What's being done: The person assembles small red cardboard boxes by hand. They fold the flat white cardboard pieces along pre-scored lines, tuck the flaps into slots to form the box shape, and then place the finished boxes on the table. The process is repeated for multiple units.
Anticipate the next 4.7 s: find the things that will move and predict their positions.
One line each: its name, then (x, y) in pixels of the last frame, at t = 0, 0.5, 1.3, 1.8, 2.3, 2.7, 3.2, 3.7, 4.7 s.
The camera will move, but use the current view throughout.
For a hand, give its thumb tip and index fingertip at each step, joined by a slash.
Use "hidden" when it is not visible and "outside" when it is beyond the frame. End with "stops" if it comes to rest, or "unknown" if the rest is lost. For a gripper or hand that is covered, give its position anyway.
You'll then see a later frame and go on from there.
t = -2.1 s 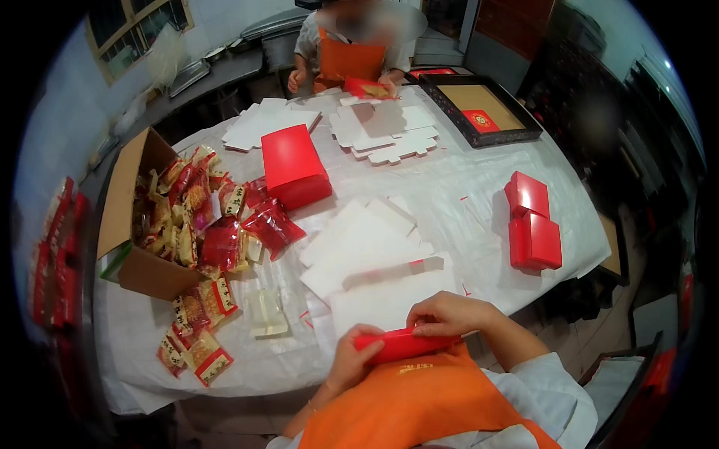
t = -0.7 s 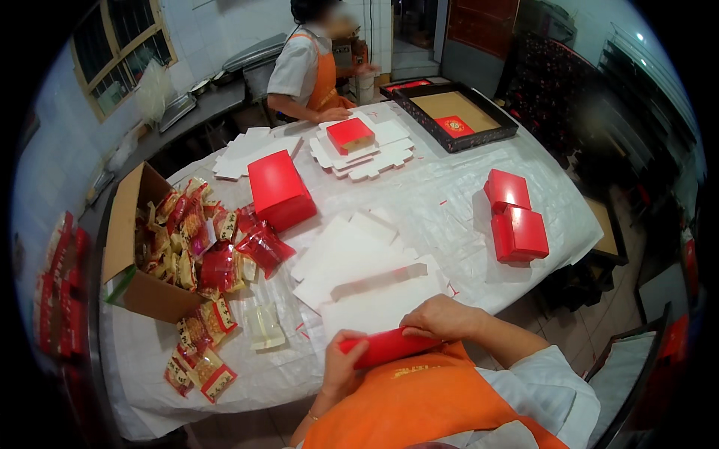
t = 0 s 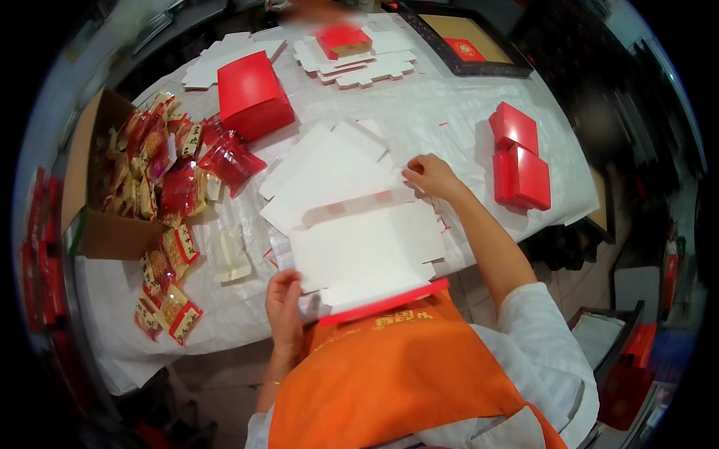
red cardboard box with white interior: (368, 253) (370, 251) (373, 256) (371, 250) (373, 253) (374, 249) (364, 233) (376, 239) (308, 199)
stack of flat white box blanks: (326, 174) (336, 171) (345, 166) (345, 166) (345, 166) (333, 169) (314, 168) (325, 165) (375, 94)
left hand: (301, 288)/(292, 270) (307, 257)/(288, 246) (320, 258)/(304, 238) (319, 250)/(296, 232) (322, 318)/(320, 275) (347, 297)/(351, 279) (339, 270)/(340, 258) (343, 275)/(347, 260) (251, 247)/(247, 217)
right hand: (404, 174)/(412, 169) (384, 175)/(397, 177) (453, 186)/(423, 192) (423, 219)/(420, 202) (435, 205)/(440, 178) (388, 171)/(394, 173) (369, 180)/(382, 177) (387, 192)/(383, 190) (384, 113)/(380, 116)

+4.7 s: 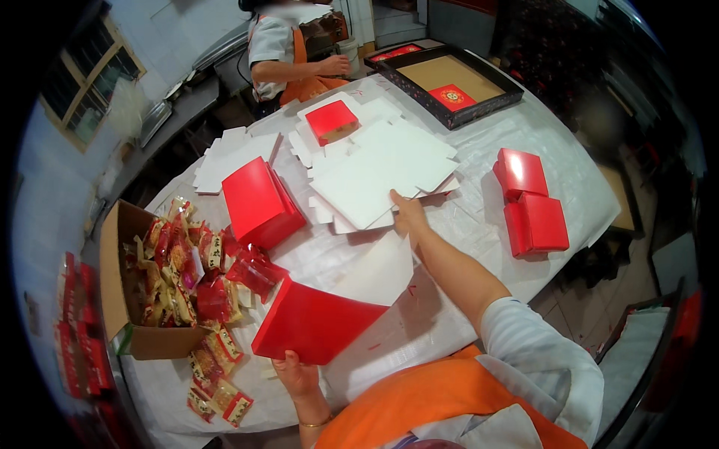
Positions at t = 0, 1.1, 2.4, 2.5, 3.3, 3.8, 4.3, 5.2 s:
red cardboard box with white interior: (331, 305) (389, 359) (380, 367) (380, 369) (375, 375) (374, 375) (373, 380) (370, 383)
stack of flat white box blanks: (380, 171) (356, 201) stops
left hand: (287, 356)/(279, 327) (374, 378)/(364, 367) (364, 372)/(355, 358) (363, 374)/(354, 359) (366, 383)/(354, 368) (372, 386)/(354, 378) (374, 391)/(354, 379) (377, 397)/(361, 389)
right hand: (391, 190)/(389, 193) (431, 340)/(421, 336) (368, 353)/(349, 347) (369, 353)/(349, 350) (376, 361)/(369, 356) (377, 362)/(372, 357) (380, 369)/(373, 363) (382, 371)/(372, 368)

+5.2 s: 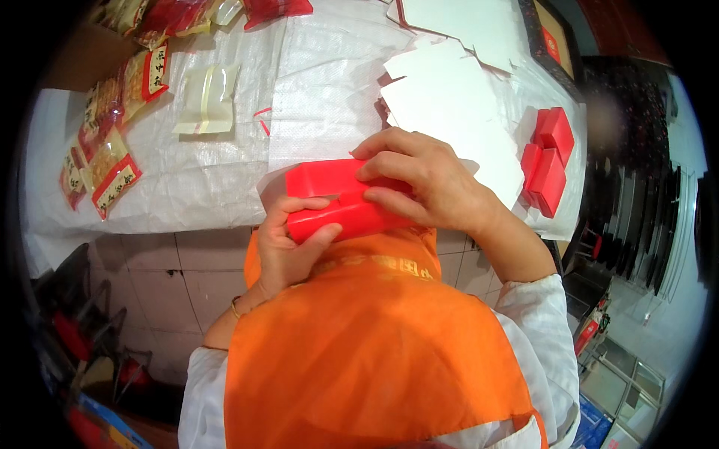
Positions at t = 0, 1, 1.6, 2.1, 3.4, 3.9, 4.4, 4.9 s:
red cardboard box with white interior: (346, 202) (347, 176) (339, 165) (339, 175) (341, 201) (330, 199) stops
left hand: (336, 228)/(321, 206) (336, 229)/(332, 211) (310, 205)/(303, 192) (320, 217)/(312, 209) (335, 226)/(328, 206) (343, 227)/(335, 201) (348, 218)/(340, 202) (339, 223)/(342, 215)
right hand: (377, 192)/(371, 178) (389, 145)/(385, 105) (348, 98)/(348, 82) (376, 125)/(367, 121) (374, 190)/(369, 171) (361, 202)/(363, 181) (360, 202)/(363, 183) (363, 204)/(361, 189)

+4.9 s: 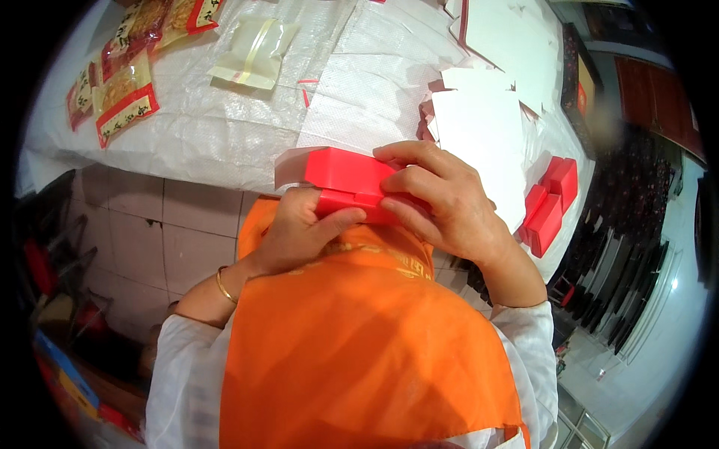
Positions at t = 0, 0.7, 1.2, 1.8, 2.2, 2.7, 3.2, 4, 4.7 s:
red cardboard box with white interior: (357, 186) (353, 183) (352, 183) (372, 176) (391, 183) (391, 192) (391, 192) (388, 189) (388, 184)
left hand: (361, 215)/(363, 207) (359, 202)/(367, 197) (358, 199)/(368, 193) (335, 161)/(346, 155) (340, 144)/(351, 136) (340, 146)/(354, 138) (341, 151)/(352, 137) (334, 152)/(350, 144) (336, 147)/(351, 140)
right hand: (391, 202)/(395, 187) (391, 202)/(380, 185) (393, 199)/(378, 185) (434, 198)/(421, 150) (456, 197)/(454, 167) (457, 193)/(453, 178) (461, 186)/(451, 173) (451, 192)/(446, 188) (459, 190)/(464, 185)

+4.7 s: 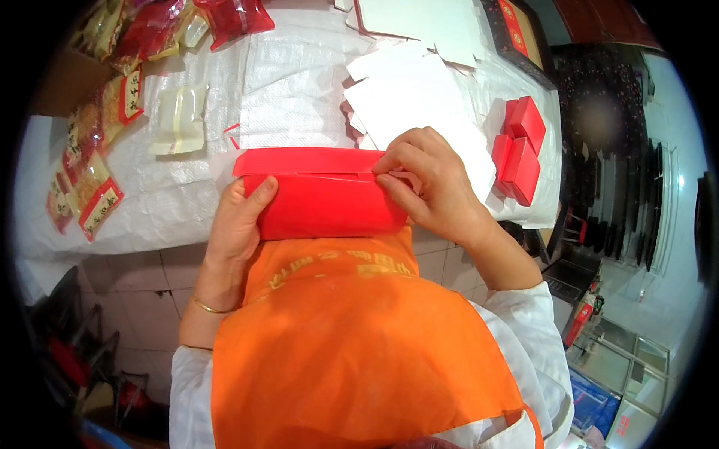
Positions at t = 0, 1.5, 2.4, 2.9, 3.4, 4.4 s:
red cardboard box with white interior: (324, 194) (340, 164) (348, 158) (353, 155) (353, 155) (353, 162)
left hand: (269, 179)/(284, 167) (358, 126)/(355, 135) (360, 129)/(347, 131) (362, 124)/(347, 129) (363, 124)/(350, 129) (362, 133)/(356, 141)
right hand: (393, 173)/(393, 168) (383, 132)/(370, 129) (390, 127)/(374, 132) (394, 125)/(374, 108) (391, 128)/(377, 121) (392, 139)/(383, 130)

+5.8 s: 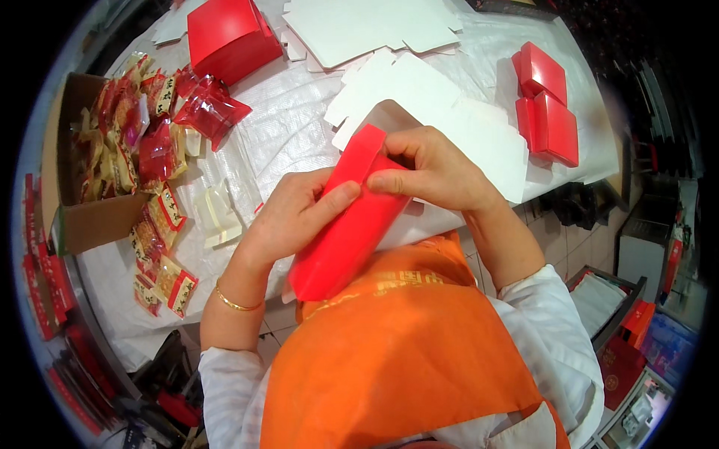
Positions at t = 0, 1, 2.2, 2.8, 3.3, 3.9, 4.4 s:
red cardboard box with white interior: (351, 218) (304, 129) (352, 181) (366, 233) (379, 233) (387, 240) (391, 242)
left hand: (353, 187)/(352, 192) (281, 214)/(292, 193) (347, 218)/(308, 183) (304, 262)/(301, 209) (301, 224)/(307, 196) (311, 206)/(323, 184) (323, 220)/(342, 194)
right hand: (373, 185)/(367, 175) (393, 128)/(380, 110) (394, 155)/(395, 96) (426, 181)/(415, 172) (449, 145)/(431, 132) (430, 167)/(414, 155) (445, 187)/(408, 179)

